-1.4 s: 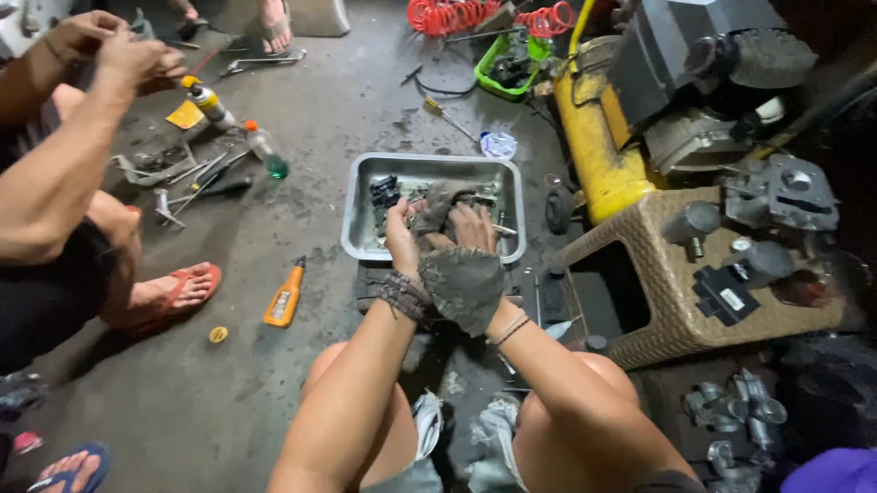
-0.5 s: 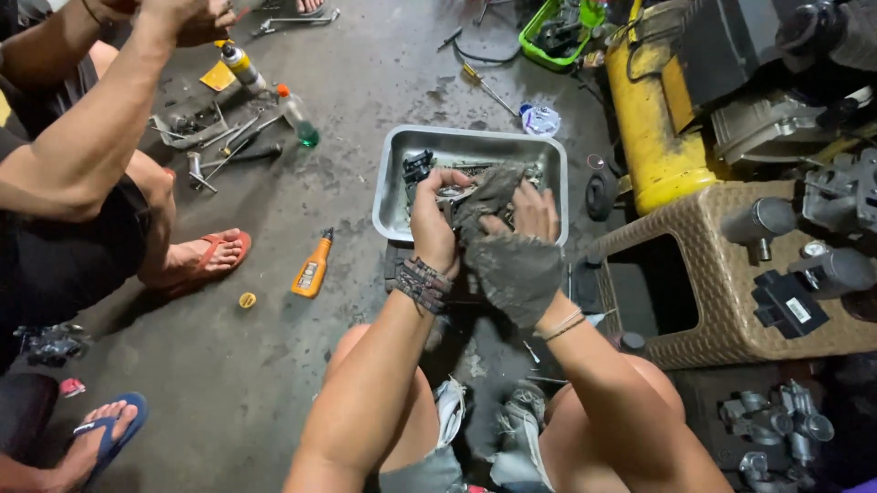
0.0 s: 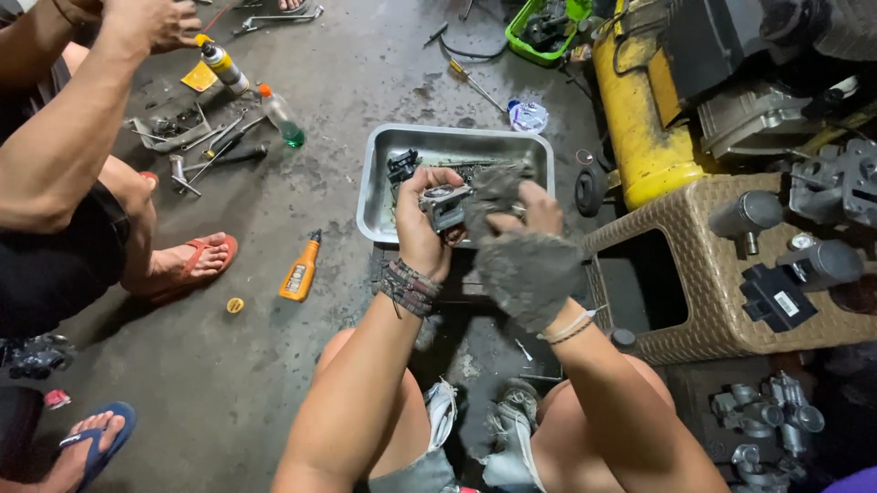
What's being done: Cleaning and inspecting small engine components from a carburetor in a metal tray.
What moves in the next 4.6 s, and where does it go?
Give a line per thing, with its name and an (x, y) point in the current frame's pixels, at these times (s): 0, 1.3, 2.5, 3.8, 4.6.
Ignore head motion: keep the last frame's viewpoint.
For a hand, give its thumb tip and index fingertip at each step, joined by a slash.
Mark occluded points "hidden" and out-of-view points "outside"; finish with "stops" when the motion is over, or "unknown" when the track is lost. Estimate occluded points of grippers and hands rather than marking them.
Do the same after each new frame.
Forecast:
dirty grey rag: (523, 260) (528, 248) (528, 264) (535, 266) (462, 262)
metal carburetor body: (445, 207) (449, 205) (454, 196) (351, 176) (367, 183)
pale cleaning toothbrush: (567, 216) (567, 216) (567, 216) (567, 216) (490, 198)
left hand: (417, 167)/(453, 182) (408, 166)/(452, 180) (430, 179)/(446, 178) (292, 140)/(341, 153) (321, 143)/(366, 161)
right hand: (472, 229)/(483, 223) (477, 230)/(496, 198) (472, 247)/(475, 211) (511, 295)/(507, 258) (542, 240)/(541, 222)

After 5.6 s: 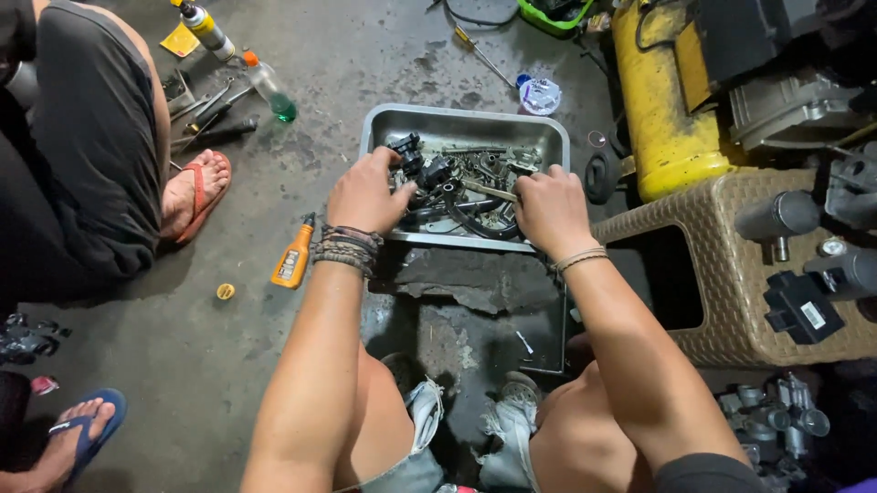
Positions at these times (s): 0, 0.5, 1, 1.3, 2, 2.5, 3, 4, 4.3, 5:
metal carburetor body: (397, 186) (387, 210) stops
pale cleaning toothbrush: (493, 192) (523, 163) (495, 136) (511, 122) (538, 134) (508, 148) (500, 191) (496, 188) (523, 166) (519, 168)
small metal carburetor cap: hidden hidden hidden (496, 149) (496, 171) (443, 143) (430, 137) (431, 139) (442, 148) (464, 165)
left hand: (409, 190)/(396, 164) (367, 132)/(356, 126) (408, 131)/(406, 129) (410, 143)/(406, 142) (502, 195)/(483, 166) (454, 158)/(438, 148) (438, 148)/(420, 138) (434, 151)/(421, 136) (447, 163)/(438, 144) (466, 178)/(460, 158)
right hand: (522, 201)/(522, 196) (551, 189)/(546, 176) (499, 167)/(510, 152) (508, 145)/(514, 141) (513, 167)/(513, 163) (523, 169)/(520, 158) (518, 189)/(518, 187) (517, 188)/(518, 186) (542, 177)/(542, 171) (527, 172)/(523, 182)

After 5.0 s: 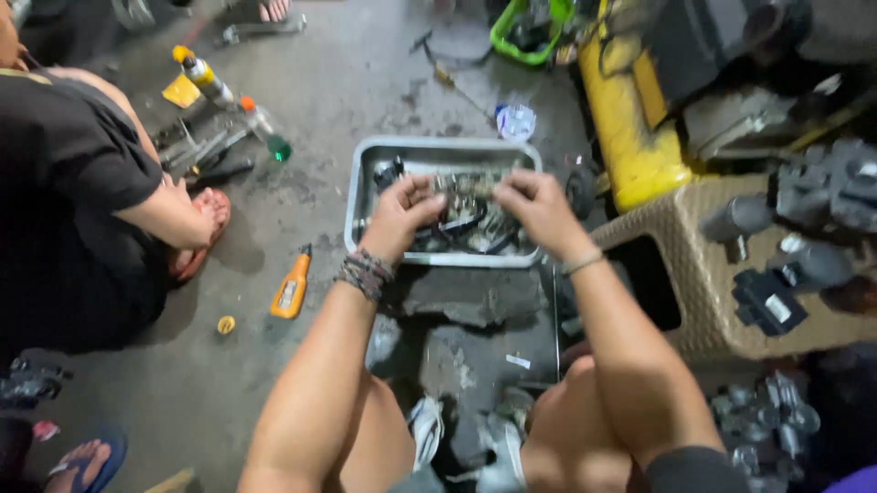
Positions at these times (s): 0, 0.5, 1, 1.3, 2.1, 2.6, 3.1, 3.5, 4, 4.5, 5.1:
pale cleaning toothbrush: (491, 189) (487, 201) (488, 209) (484, 212) (494, 209) (480, 215) (495, 207) (495, 204) (470, 211) (478, 200) (487, 203)
small metal carburetor cap: (441, 189) (439, 193) (452, 204) (450, 205) (446, 200) (445, 196) (441, 200) (422, 185) (416, 178) (436, 187) (436, 193)
left hand: (443, 200)/(437, 183) (438, 193)/(438, 187) (445, 201)/(451, 196) (446, 206)/(449, 201) (437, 201)/(445, 194) (440, 195)/(451, 188) (431, 203)/(441, 192) (415, 188)/(417, 177) (413, 186)/(404, 164) (440, 201)/(430, 167) (435, 206)/(427, 173)
right hand: (498, 192)/(495, 201) (490, 202)/(502, 205) (482, 212)/(489, 211) (480, 214)/(491, 213) (494, 212)/(507, 210) (475, 216)/(487, 216) (493, 211)/(509, 210) (506, 210)/(516, 203) (481, 208)/(478, 201) (484, 205)/(490, 201) (494, 209)/(498, 203)

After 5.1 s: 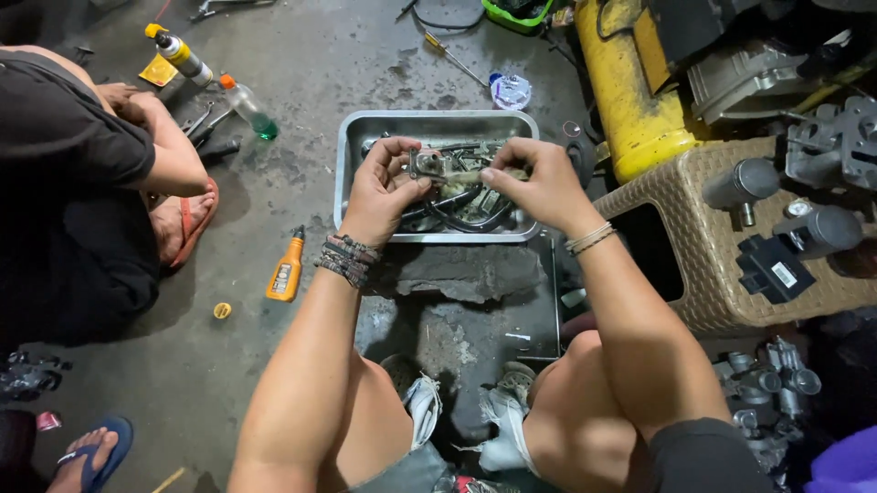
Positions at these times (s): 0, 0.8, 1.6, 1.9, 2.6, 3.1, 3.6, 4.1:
pale cleaning toothbrush: (482, 175) (479, 183) (489, 174) (493, 176) (487, 184) (496, 134) (446, 171) (502, 171)
small metal carburetor cap: (428, 166) (433, 170) (432, 167) (424, 173) (397, 176) (298, 218) (288, 235) (377, 190)
left hand: (427, 180)/(417, 145) (433, 175)/(429, 144) (425, 170)/(423, 141) (418, 176)/(415, 148) (399, 185)/(394, 157) (302, 222)/(291, 198) (290, 244)/(275, 212) (373, 192)/(361, 167)
right hand: (490, 181)/(495, 174) (481, 187)/(486, 182) (501, 180)/(509, 174) (498, 181)/(508, 174) (501, 183)/(519, 179) (499, 121)/(502, 131) (445, 178)/(473, 177) (514, 175)/(526, 170)

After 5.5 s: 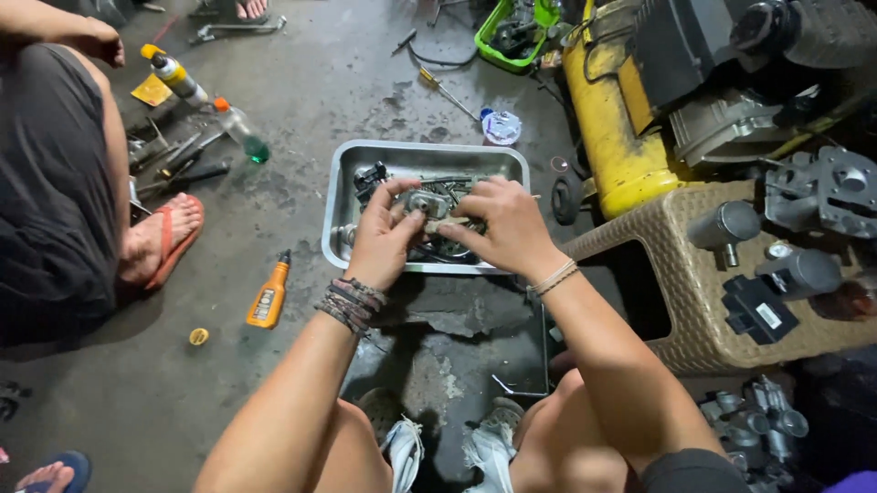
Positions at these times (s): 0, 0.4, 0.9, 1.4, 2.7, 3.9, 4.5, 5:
pale cleaning toothbrush: (452, 223) (446, 223) (473, 215) (448, 231) (468, 216) (486, 201) (456, 217) (456, 228)
small metal carburetor cap: (425, 207) (417, 206) (419, 203) (418, 208) (420, 213) (388, 203) (398, 214) (421, 225)
left hand: (419, 212)/(415, 181) (410, 212)/(408, 186) (406, 208)/(406, 181) (411, 216)/(409, 188) (411, 218)/(408, 190) (378, 208)/(371, 182) (388, 219)/(387, 190) (410, 232)/(414, 202)
right hand: (444, 229)/(459, 222) (442, 226)/(461, 220) (468, 221)/(487, 217) (445, 238)/(464, 233) (469, 219)/(493, 216) (482, 205)/(491, 198) (452, 222)/(465, 216) (454, 234)/(462, 223)

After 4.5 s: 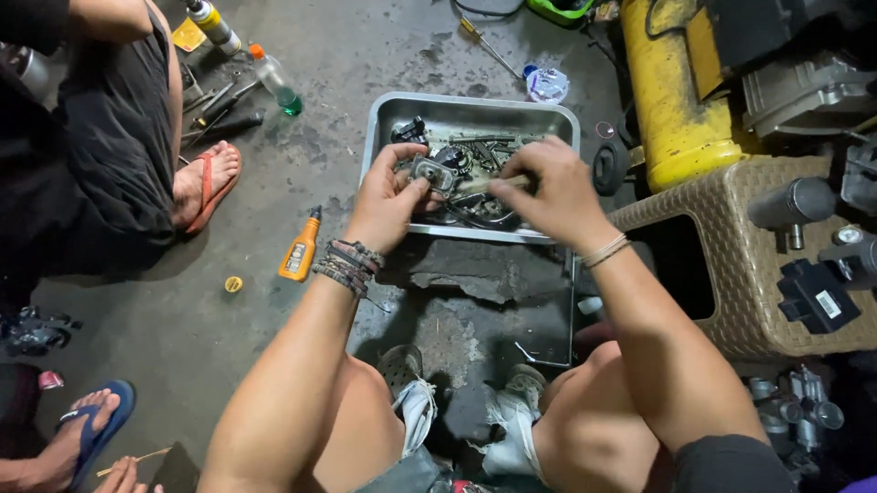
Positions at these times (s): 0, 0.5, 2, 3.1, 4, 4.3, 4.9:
pale cleaning toothbrush: (496, 182) (494, 195) (516, 183) (512, 191) (492, 201) (487, 210) (502, 195)
small metal carburetor cap: (433, 175) (457, 189) (459, 200) (455, 203) (457, 198) stops
left hand: (423, 181)/(423, 149) (445, 196)/(451, 164) (444, 205)/(460, 177) stops
right hand: (492, 187)/(506, 182) (492, 201)/(502, 190) (510, 189)/(531, 177) (505, 201)/(523, 188) (482, 215)/(497, 200) (481, 219)/(498, 203) (499, 204)/(515, 192)

